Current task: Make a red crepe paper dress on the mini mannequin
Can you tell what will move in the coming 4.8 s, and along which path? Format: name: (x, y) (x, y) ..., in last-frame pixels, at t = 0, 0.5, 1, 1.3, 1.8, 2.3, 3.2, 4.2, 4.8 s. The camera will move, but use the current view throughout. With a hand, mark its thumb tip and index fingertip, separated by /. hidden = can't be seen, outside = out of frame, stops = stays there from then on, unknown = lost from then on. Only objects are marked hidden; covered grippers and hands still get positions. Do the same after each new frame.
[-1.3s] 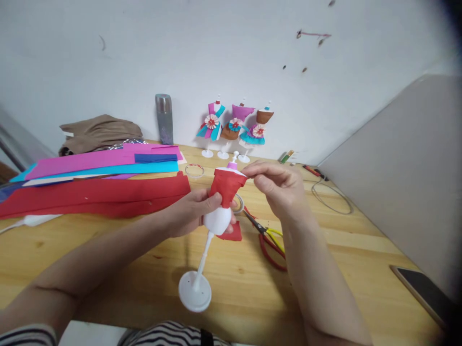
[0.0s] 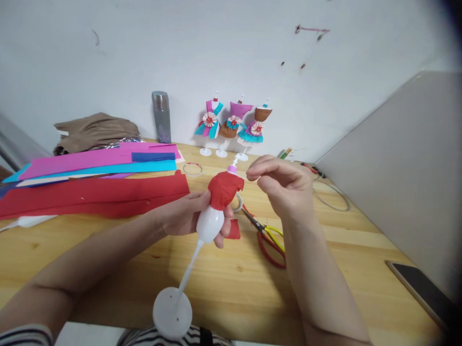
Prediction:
white mini mannequin with red paper bodice: (215, 210) (218, 213) (221, 215) (218, 203) (216, 200) (215, 198) (211, 196) (212, 200) (205, 211)
left hand: (215, 189)/(230, 217) (221, 197)/(231, 217) (236, 212)/(224, 218) (235, 215)/(215, 209) (224, 204)/(209, 199) (223, 202)/(208, 194) (224, 196)/(220, 201) (211, 186)/(226, 203) (209, 195)/(215, 221)
right hand: (250, 176)/(248, 177) (248, 175)/(244, 185) (247, 173)/(248, 185) (280, 174)/(272, 186) (237, 188)/(239, 187) (236, 180)/(239, 188) (250, 171)/(247, 165) (239, 175)/(235, 172) (229, 183)/(232, 180)

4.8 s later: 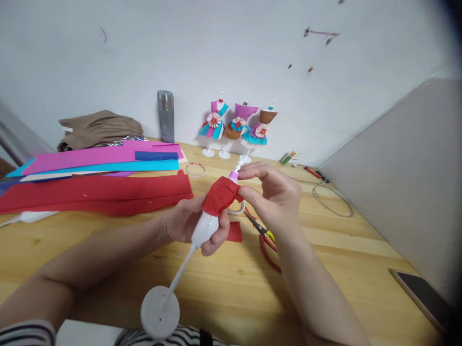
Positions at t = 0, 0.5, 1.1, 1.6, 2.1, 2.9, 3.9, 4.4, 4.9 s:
white mini mannequin with red paper bodice: (211, 213) (202, 212) (218, 209) (212, 184) (215, 185) (216, 189) (210, 182) stops
left hand: (216, 197)/(220, 223) (204, 195)/(207, 222) (219, 195)/(239, 215) (217, 176)/(218, 180) (219, 181)/(221, 182) (223, 185)/(224, 190) (218, 177)/(217, 183) (209, 168)/(215, 179) (213, 172)/(209, 184)
right hand: (236, 185)/(239, 182) (241, 181)/(226, 173) (242, 169)/(231, 176) (231, 177)/(232, 183) (220, 185)/(227, 187) (223, 190)/(229, 192) (218, 184)/(221, 181) (214, 190)/(218, 181) (210, 192)/(216, 185)

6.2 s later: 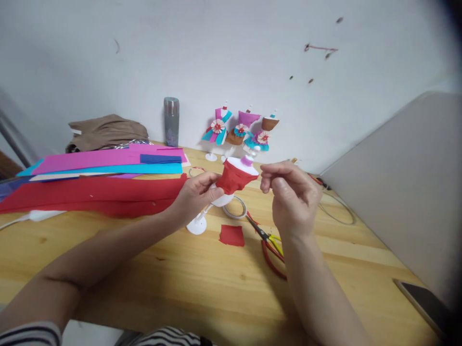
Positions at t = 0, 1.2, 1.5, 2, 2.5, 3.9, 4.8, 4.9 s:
white mini mannequin with red paper bodice: (226, 188) (228, 193) (228, 192) (228, 193) (229, 191) (231, 205) (225, 201) (225, 201)
left hand: (227, 191)/(229, 183) (231, 198)/(229, 191) (230, 198)/(228, 189) (229, 199)/(229, 191) (227, 198)/(229, 191) (232, 190)/(227, 193) (233, 191)/(233, 207) (233, 191)/(233, 208)
right hand: (270, 178)/(262, 170) (258, 181)/(259, 188) (261, 181)/(263, 189) (258, 184)/(258, 188) (257, 183)/(252, 186) (261, 182)/(259, 183) (250, 187)/(250, 194) (249, 188)/(252, 196)

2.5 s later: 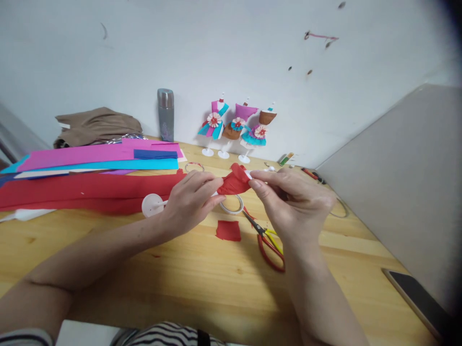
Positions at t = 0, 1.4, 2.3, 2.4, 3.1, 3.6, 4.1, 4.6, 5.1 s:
white mini mannequin with red paper bodice: (224, 186) (222, 203) (214, 197) (214, 197) (216, 199) (218, 200) (218, 201) (220, 203) (218, 195)
left hand: (222, 194)/(225, 187) (228, 186)/(223, 188) (229, 187)/(228, 203) (229, 187)/(228, 204) (232, 191)/(230, 207) (233, 192)/(231, 209) (233, 192)/(231, 209) (234, 193)/(232, 209) (228, 184)/(230, 200)
right hand: (253, 178)/(248, 181) (257, 177)/(255, 178) (246, 183)/(246, 190) (245, 183)/(248, 192) (245, 183)/(244, 190) (247, 181)/(243, 185) (245, 181)/(245, 187) (243, 176)/(244, 186) (249, 187)/(244, 191)

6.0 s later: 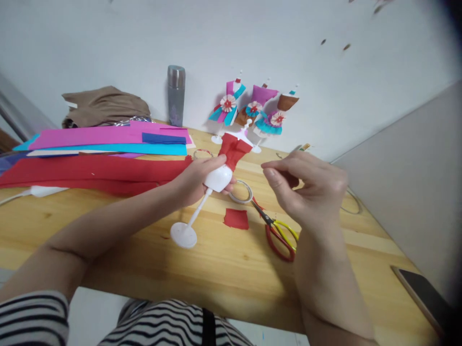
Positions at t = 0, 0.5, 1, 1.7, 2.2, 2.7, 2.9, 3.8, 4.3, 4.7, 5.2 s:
white mini mannequin with red paper bodice: (224, 167) (200, 172) (189, 206) (195, 215) stops
thin white tape roll: (240, 191) (240, 191) (241, 191) (237, 195) (226, 218) (222, 240) (222, 238) (216, 205) (218, 215) stops
left hand: (227, 154)/(231, 172) (210, 165)/(201, 173) (199, 197)/(185, 202) (212, 206)/(215, 203) (221, 229)/(217, 238) (219, 225)/(214, 235) (217, 221)/(210, 231) (208, 212)/(201, 215) (209, 221)/(205, 228) (209, 228)/(206, 237) (208, 238)/(207, 242)
right hand: (268, 169)/(262, 178) (315, 162)/(305, 174) (255, 204)/(246, 203) (241, 206)/(242, 202) (222, 232)/(219, 228) (232, 233)/(227, 221) (239, 229)/(229, 219) (269, 218)/(271, 217) (231, 220)/(230, 228) (234, 225)/(231, 232) (235, 237)/(231, 238)

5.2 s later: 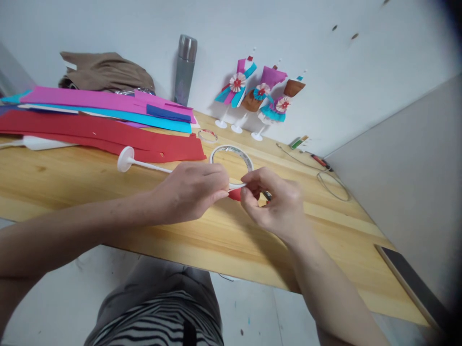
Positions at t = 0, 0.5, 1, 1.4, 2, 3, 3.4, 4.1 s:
thin white tape roll: (231, 165) (229, 170) (233, 172) (240, 169) (240, 168) (232, 160) (234, 162) (234, 168)
scissors with red and yellow handles: (267, 196) (267, 196) (267, 196) (267, 196) (267, 196) (289, 217) (244, 218) (244, 210)
left hand: (222, 187)/(218, 195) (221, 183)/(213, 192) (223, 182)/(216, 192) (226, 178)/(220, 184) (225, 172)/(220, 179) (221, 164)/(218, 171) (222, 167)/(218, 176) (227, 173)/(218, 178)
right hand: (247, 191)/(244, 188) (246, 195)/(242, 188) (248, 188)/(246, 182) (251, 180)/(255, 176) (278, 175)/(271, 191) (328, 249)/(268, 211) (284, 237)/(219, 220) (265, 218)/(221, 205)

